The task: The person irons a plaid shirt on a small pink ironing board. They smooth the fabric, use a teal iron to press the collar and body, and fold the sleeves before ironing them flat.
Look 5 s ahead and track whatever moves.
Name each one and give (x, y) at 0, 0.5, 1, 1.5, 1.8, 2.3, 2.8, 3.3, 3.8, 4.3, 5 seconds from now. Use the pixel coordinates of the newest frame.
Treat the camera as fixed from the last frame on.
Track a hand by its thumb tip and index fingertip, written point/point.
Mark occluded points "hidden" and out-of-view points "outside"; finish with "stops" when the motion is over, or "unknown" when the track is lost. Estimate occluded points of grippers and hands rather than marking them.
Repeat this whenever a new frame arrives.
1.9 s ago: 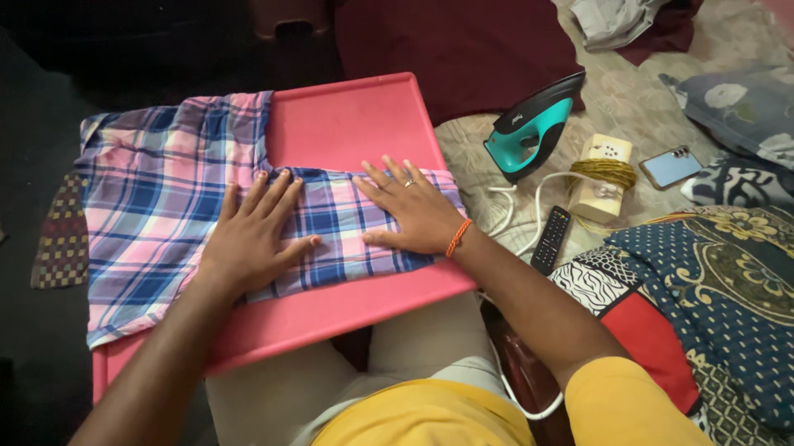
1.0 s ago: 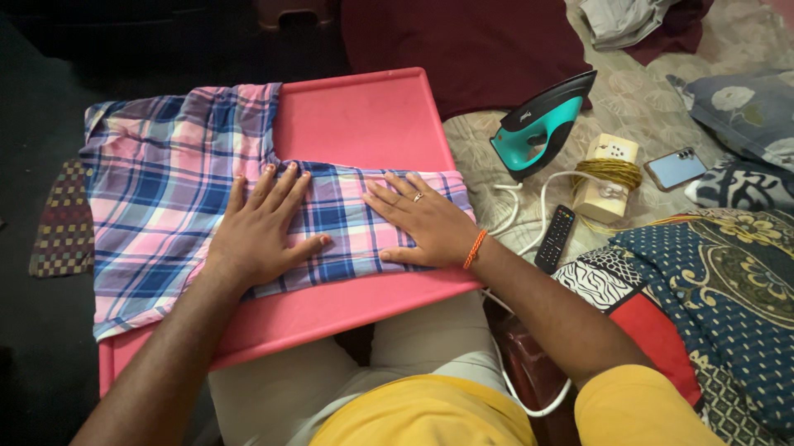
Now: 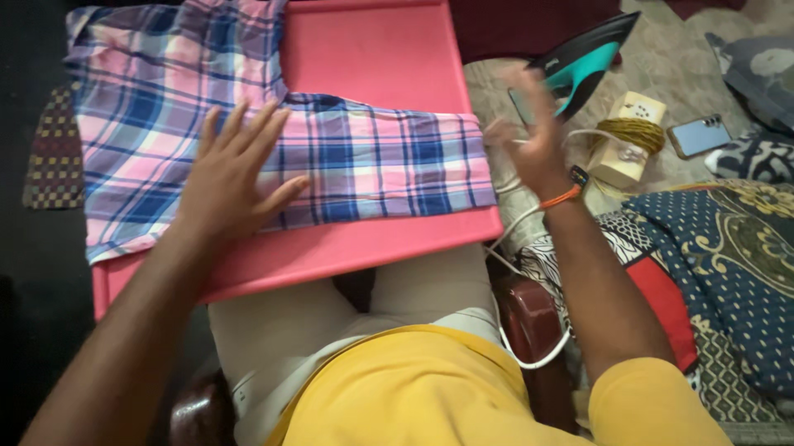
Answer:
teal and black iron: (574, 68) (568, 63) (556, 61) (367, 185) (351, 187) (370, 199) (353, 203) (396, 182) (369, 158) (357, 150) (376, 147)
left hand: (306, 188)/(282, 113) (242, 276)/(221, 218) (202, 269)/(174, 228) (198, 267)/(166, 237) (197, 265)/(168, 241) (200, 269)/(171, 246) (261, 199)/(241, 151) (290, 227)/(255, 157) (291, 229)/(247, 154) stops
right hand: (493, 132)/(517, 81) (556, 80)/(575, 74) (574, 58)/(599, 42) (359, 179)/(388, 147) (335, 180)/(366, 152) (346, 192)/(380, 170) (327, 196)/(364, 171) (376, 166)/(404, 140) (347, 136)/(358, 116) (337, 129)/(349, 109) (359, 120)/(373, 103)

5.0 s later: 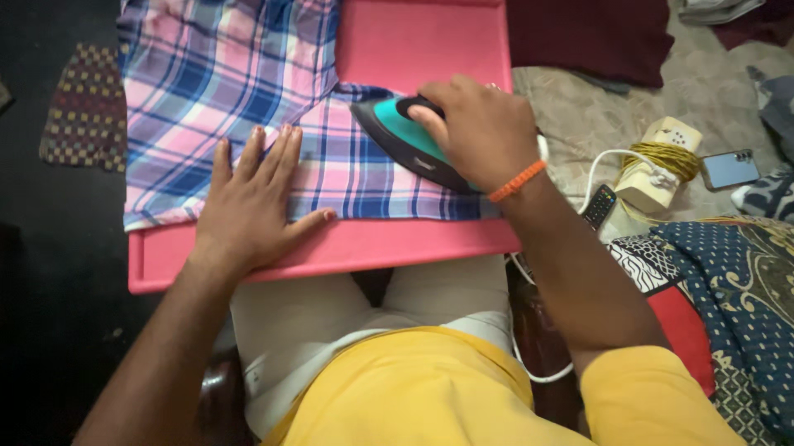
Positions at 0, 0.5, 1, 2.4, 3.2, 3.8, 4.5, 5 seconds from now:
teal and black iron: (434, 142) (460, 150) (421, 139) (432, 184) (456, 192) (419, 205) (383, 199) (458, 184)
left hand: (332, 214)/(292, 129) (332, 217)/(293, 130) (331, 219)/(288, 128) (308, 204)/(284, 136) (296, 190)/(273, 126) (304, 198)/(260, 118) (266, 186)/(233, 106) (278, 188)/(238, 109)
right hand: (415, 114)/(428, 98) (436, 119)/(449, 104) (401, 105)/(416, 96) (411, 171)/(414, 145) (439, 189)/(437, 159) (395, 204)/(396, 175) (357, 200)/(361, 169) (436, 180)/(438, 151)

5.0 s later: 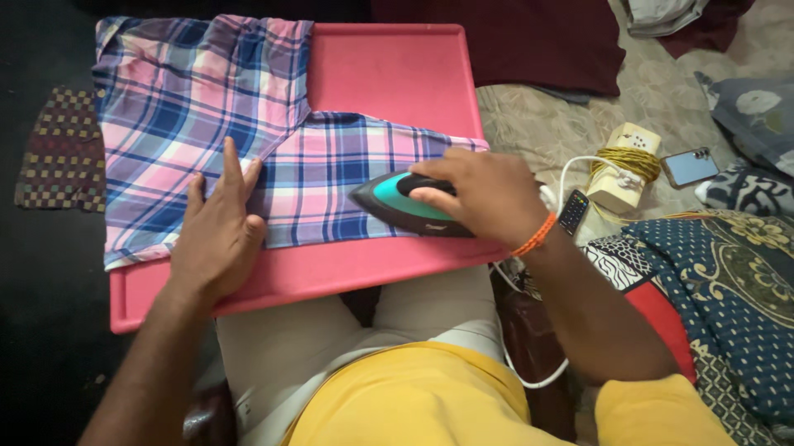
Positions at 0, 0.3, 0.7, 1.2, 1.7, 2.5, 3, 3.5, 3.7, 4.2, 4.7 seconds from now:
teal and black iron: (434, 202) (371, 219) (447, 205) (365, 215) (429, 207) (438, 197) (415, 167) (442, 174) (425, 167) (439, 180) (435, 170)
left hand: (261, 216)/(220, 143) (265, 218)/(223, 143) (278, 224)/(231, 147) (278, 219)/(225, 145) (272, 215)/(221, 144) (325, 226)/(298, 157) (359, 160)/(331, 100) (357, 161)/(328, 102) (360, 164)/(329, 106) (336, 152)/(319, 100) (339, 155)/(312, 94)
right hand: (412, 200)/(414, 172) (347, 221)/(350, 192) (428, 203)/(427, 175) (343, 215)/(347, 188) (402, 201)/(404, 174) (427, 182)/(421, 156) (400, 143)/(398, 120) (430, 149)/(430, 127) (409, 141)/(409, 120) (425, 164)/(414, 140) (419, 143)/(419, 124)

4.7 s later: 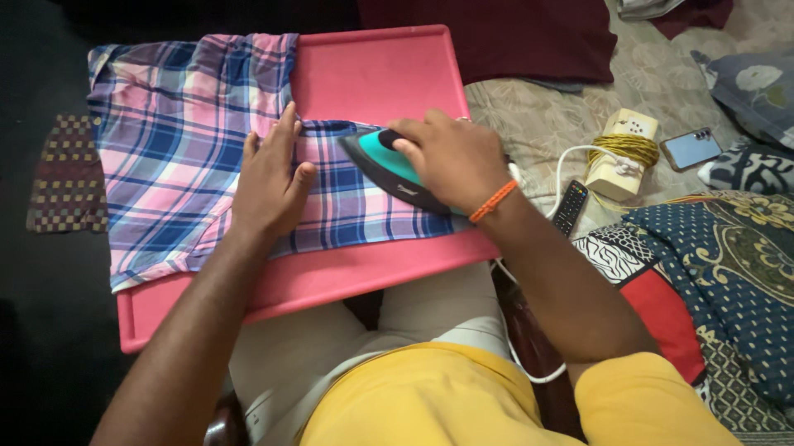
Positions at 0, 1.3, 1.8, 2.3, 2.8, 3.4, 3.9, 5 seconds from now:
teal and black iron: (414, 170) (381, 163) (424, 171) (400, 164) (385, 166) (419, 171) (409, 172) (400, 199)
left hand: (315, 163)/(286, 105) (314, 165)/(279, 101) (310, 163)/(279, 103) (311, 165)/(277, 101) (306, 164)/(275, 101) (298, 160)/(270, 98) (302, 165)/(284, 107) (297, 156)/(303, 121)
right hand: (396, 144)/(394, 126) (360, 141)/(361, 121) (405, 147)/(404, 129) (379, 142)/(381, 123) (365, 139)/(368, 122) (397, 146)/(400, 129) (390, 149)/(390, 129) (375, 190)/(371, 166)

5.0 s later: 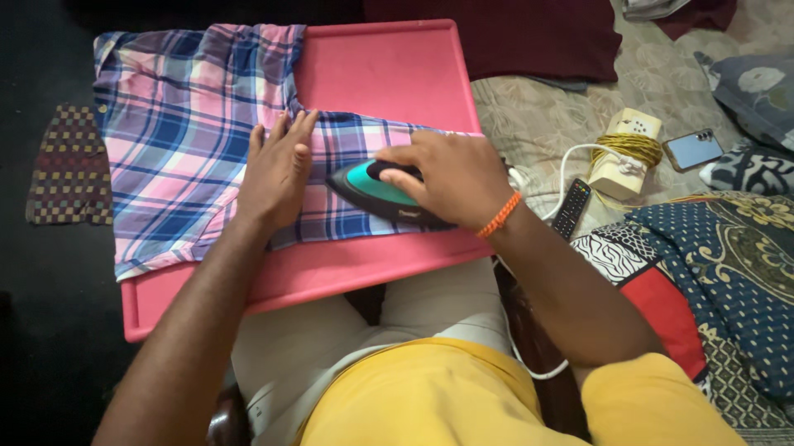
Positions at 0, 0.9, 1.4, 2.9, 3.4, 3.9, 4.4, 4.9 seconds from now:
teal and black iron: (409, 191) (405, 155) (410, 152) (385, 157) (406, 161) (424, 159) (390, 154) (414, 163)
left hand: (306, 145)/(311, 110) (309, 149)/(308, 106) (308, 146)/(307, 105) (309, 154)/(302, 105) stops
right hand: (385, 181)/(381, 156) (380, 134)/(383, 113) (383, 130)/(390, 111) (356, 136)/(362, 115) (380, 142)/(386, 119) (399, 137)/(402, 117) (362, 130)/(368, 112) (391, 143)/(395, 121)

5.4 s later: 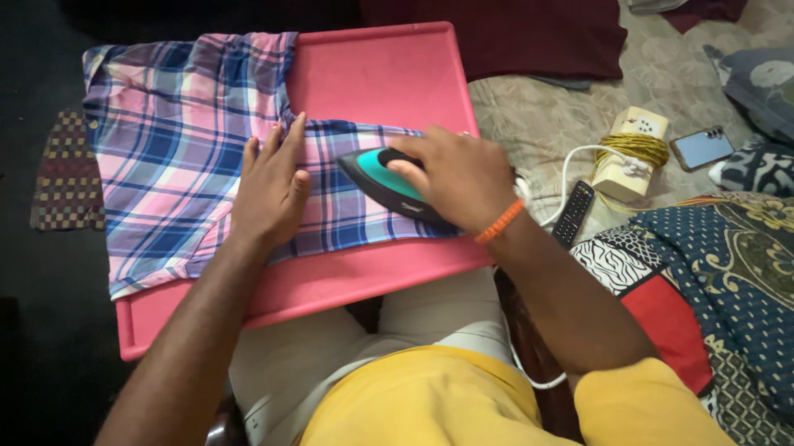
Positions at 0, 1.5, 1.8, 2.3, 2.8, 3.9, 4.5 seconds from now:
teal and black iron: (416, 186) (426, 179) (410, 218) (414, 221) (338, 238) (422, 184) (556, 136)
left hand: (310, 172)/(298, 117) (293, 176)/(279, 112) (269, 269)/(246, 187) (245, 287)/(214, 224) (215, 264)/(196, 216) (342, 228)/(310, 163) (347, 236)/(322, 164)
right hand: (391, 168)/(394, 145) (399, 158)/(403, 138) (382, 211)/(375, 186) (389, 226)/(382, 199) (307, 242)/(303, 213) (402, 161)/(404, 140) (572, 120)/(593, 104)

